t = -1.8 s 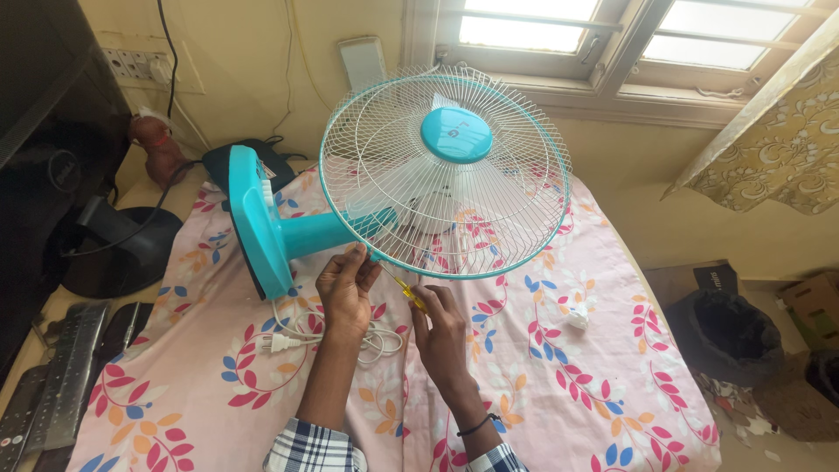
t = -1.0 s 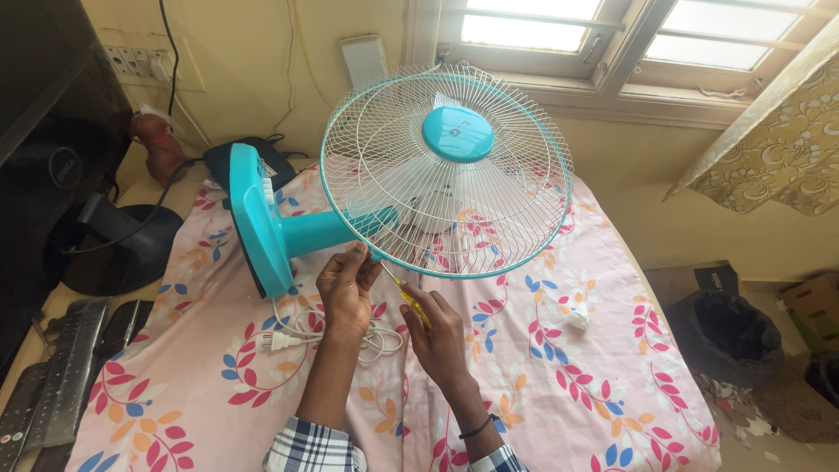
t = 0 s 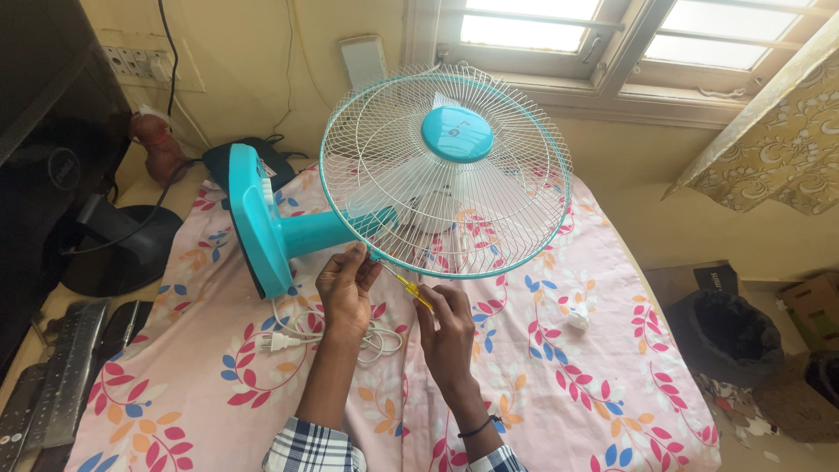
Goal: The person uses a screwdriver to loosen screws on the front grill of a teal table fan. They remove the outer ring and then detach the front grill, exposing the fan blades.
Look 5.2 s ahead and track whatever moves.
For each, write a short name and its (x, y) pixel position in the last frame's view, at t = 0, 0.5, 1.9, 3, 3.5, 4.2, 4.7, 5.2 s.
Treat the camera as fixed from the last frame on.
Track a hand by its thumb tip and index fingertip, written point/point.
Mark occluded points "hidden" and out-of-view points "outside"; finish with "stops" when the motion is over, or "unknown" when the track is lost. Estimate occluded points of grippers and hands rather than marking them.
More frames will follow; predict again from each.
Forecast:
yellow-handled screwdriver: (412, 288) (410, 290) (431, 328) (424, 333) stops
right hand: (420, 301)/(421, 284) (417, 300)/(417, 286) (426, 315)/(424, 303) (385, 265)/(382, 266) (383, 267)/(381, 269) (390, 265)/(384, 269) (381, 266)/(377, 268) (393, 265)/(387, 269)

